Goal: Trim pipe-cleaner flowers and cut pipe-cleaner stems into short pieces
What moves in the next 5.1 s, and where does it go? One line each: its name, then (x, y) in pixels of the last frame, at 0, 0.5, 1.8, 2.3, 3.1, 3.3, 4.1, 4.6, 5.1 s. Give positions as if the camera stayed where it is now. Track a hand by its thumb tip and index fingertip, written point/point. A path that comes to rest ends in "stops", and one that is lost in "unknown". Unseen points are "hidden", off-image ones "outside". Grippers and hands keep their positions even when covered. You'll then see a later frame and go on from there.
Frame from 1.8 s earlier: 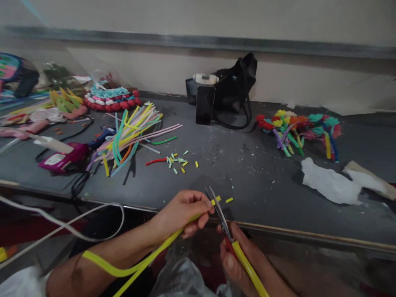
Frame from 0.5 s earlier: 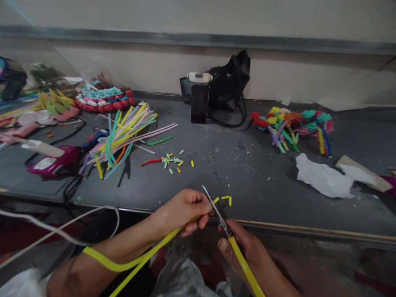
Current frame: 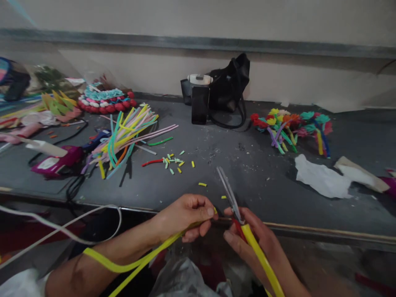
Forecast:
scissors with yellow and red handles: (243, 224) (239, 235) (231, 238) (229, 238) (229, 233) (234, 229) (237, 204) (230, 227) (238, 215)
pair of yellow pipe cleaners: (158, 250) (156, 261) (160, 246) (163, 247) (164, 244) (164, 242) (148, 259) (145, 277) (151, 264)
left hand: (218, 209)/(214, 218) (216, 235)/(218, 227) (206, 200)/(205, 208) (211, 209)/(209, 215) (214, 206)/(209, 213) (209, 195)/(206, 203) (197, 203)/(197, 210) (207, 234)/(206, 239) (209, 224)/(205, 233)
right hand: (226, 230)/(227, 216) (220, 235)/(219, 208) (217, 246)/(216, 229) (214, 242)/(216, 235) (217, 232)/(219, 236) (220, 229)/(219, 230) (222, 209)/(218, 194) (211, 228)/(210, 204) (220, 214)/(222, 199)

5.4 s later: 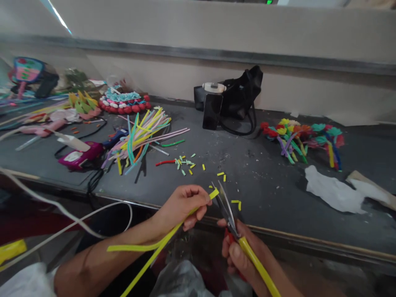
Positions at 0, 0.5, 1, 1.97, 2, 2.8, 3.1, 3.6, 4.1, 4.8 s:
scissors with yellow and red handles: (239, 238) (238, 238) (240, 237) (256, 223) (256, 223) (254, 212) (241, 230) (238, 232) (238, 226) (239, 226)
pair of yellow pipe cleaners: (167, 238) (177, 240) (179, 238) (180, 248) (180, 248) (176, 240) (175, 225) (184, 226) (185, 223) (186, 222)
left hand: (212, 196)/(210, 205) (222, 205)/(219, 211) (223, 204)/(220, 210) (235, 225)/(230, 223) (235, 226)/(229, 222) (224, 213)/(219, 220) (215, 190)/(213, 197) (222, 201)/(221, 205) (223, 199)/(221, 203) (224, 198)/(220, 203)
right hand: (229, 240)/(220, 225) (225, 242)/(222, 233) (227, 236)/(225, 239) (233, 229)/(235, 207) (233, 230)/(235, 207) (237, 213)/(235, 199) (226, 228)/(222, 222) (224, 232)/(223, 228) (226, 223)/(226, 231) (227, 224)/(225, 230)

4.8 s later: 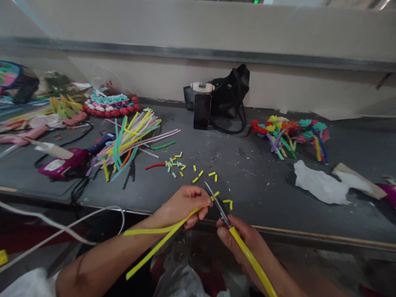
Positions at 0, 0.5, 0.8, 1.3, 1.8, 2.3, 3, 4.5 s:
scissors with yellow and red handles: (230, 228) (230, 227) (232, 225) (240, 216) (238, 218) (234, 216) (228, 237) (241, 219)
pair of yellow pipe cleaners: (175, 228) (174, 231) (174, 230) (172, 254) (170, 252) (164, 237) (172, 231) (179, 247)
left hand: (213, 200)/(211, 205) (213, 206)/(211, 209) (215, 202)/(213, 208) (225, 238)/(216, 225) (217, 235)/(212, 232) (203, 210)/(199, 216) (206, 203)/(204, 209) (223, 223)/(219, 219)
right hand: (217, 227)/(217, 232) (219, 226)/(216, 231) (219, 224)/(219, 230) (223, 222)/(220, 209) (217, 221)/(219, 207) (221, 215)/(218, 208) (214, 243)/(212, 232) (226, 222)/(225, 208)

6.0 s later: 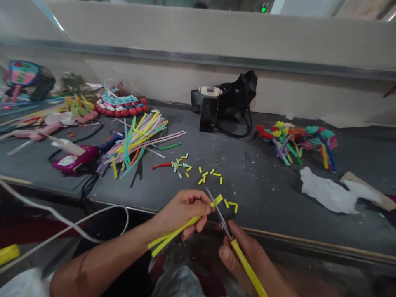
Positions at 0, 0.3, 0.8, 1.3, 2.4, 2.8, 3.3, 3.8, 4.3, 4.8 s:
scissors with yellow and red handles: (232, 239) (235, 240) (235, 239) (234, 236) (250, 217) (238, 196) (238, 198) (240, 192) (242, 206) (244, 227)
pair of yellow pipe cleaners: (186, 225) (188, 225) (188, 224) (189, 220) (190, 240) (187, 222) (182, 223) (185, 228) (187, 212) (193, 205)
left hand: (214, 209)/(211, 212) (215, 210)/(213, 213) (215, 210)/(214, 212) (216, 207)/(214, 210) (223, 225)/(219, 224) (215, 204)/(210, 206) (209, 206)/(207, 208) (215, 211)/(210, 214) (213, 200)/(210, 205) (216, 192)/(213, 197)
right hand: (220, 245)/(216, 236) (223, 246)/(219, 237) (224, 243)/(222, 240) (221, 234)/(222, 239) (233, 219)/(231, 211) (229, 196)/(223, 196) (223, 208)/(222, 195) (222, 201)/(225, 186) (227, 206)/(226, 201) (228, 225)/(226, 223)

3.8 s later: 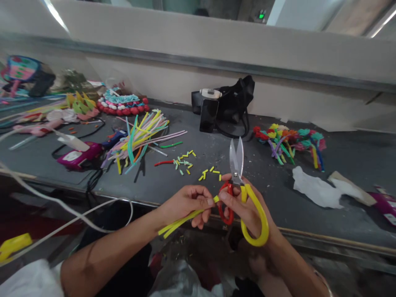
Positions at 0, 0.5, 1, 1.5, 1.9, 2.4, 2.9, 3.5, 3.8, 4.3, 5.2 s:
scissors with yellow and red handles: (238, 185) (239, 198) (241, 217) (235, 221) (233, 220) (231, 213) (244, 199) (244, 200) (245, 199) (233, 220) (230, 208)
pair of yellow pipe cleaners: (189, 217) (190, 203) (196, 197) (198, 203) (198, 204) (196, 201) (197, 220) (201, 218) (201, 206) (202, 203) (199, 197)
left hand: (216, 201)/(211, 205) (214, 192)/(211, 197) (216, 186)/(214, 190) (219, 194)/(217, 197) (221, 194)/(218, 197) (218, 189)/(215, 194) (231, 209)/(226, 210) (228, 212)/(222, 212) (221, 199)/(215, 205) (221, 195)/(216, 199) (220, 188)/(214, 194)
right hand: (222, 192)/(225, 180) (227, 197)/(225, 195) (227, 214)/(225, 215) (221, 223)/(221, 221) (221, 219)/(225, 226) (221, 211)/(223, 221) (228, 202)/(228, 194) (225, 202)/(228, 193) (232, 198)/(230, 193) (221, 221)/(219, 220) (222, 206)/(224, 222)

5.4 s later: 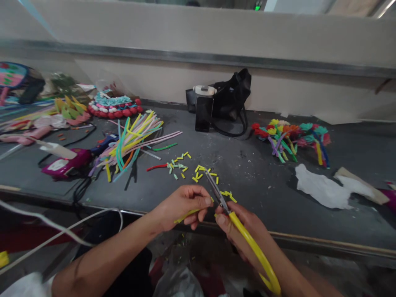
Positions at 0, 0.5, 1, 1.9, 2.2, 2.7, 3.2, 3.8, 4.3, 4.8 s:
scissors with yellow and red handles: (230, 214) (228, 206) (232, 208) (227, 230) (226, 229) (226, 221) (232, 211) (254, 188) (243, 204) (237, 209)
pair of yellow pipe cleaners: (191, 213) (192, 232) (198, 226) (197, 203) (198, 208) (198, 207) (203, 216) (196, 191) (216, 205) (216, 212)
left hand: (214, 200)/(209, 205) (216, 223)/(208, 216) (215, 220)/(211, 217) (206, 199)/(203, 205) (210, 203)/(207, 207) (213, 199)/(208, 203) (218, 210)/(214, 214) (212, 180)/(209, 183) (221, 204)/(215, 208) (218, 213)/(214, 216)
right hand: (216, 213)/(218, 217) (212, 209)/(210, 203) (214, 208)/(215, 198) (209, 240)/(211, 227) (209, 234)/(211, 225) (215, 220)/(219, 231) (227, 206)/(223, 221) (255, 183)/(237, 181) (226, 205)/(228, 189) (222, 210)/(220, 194)

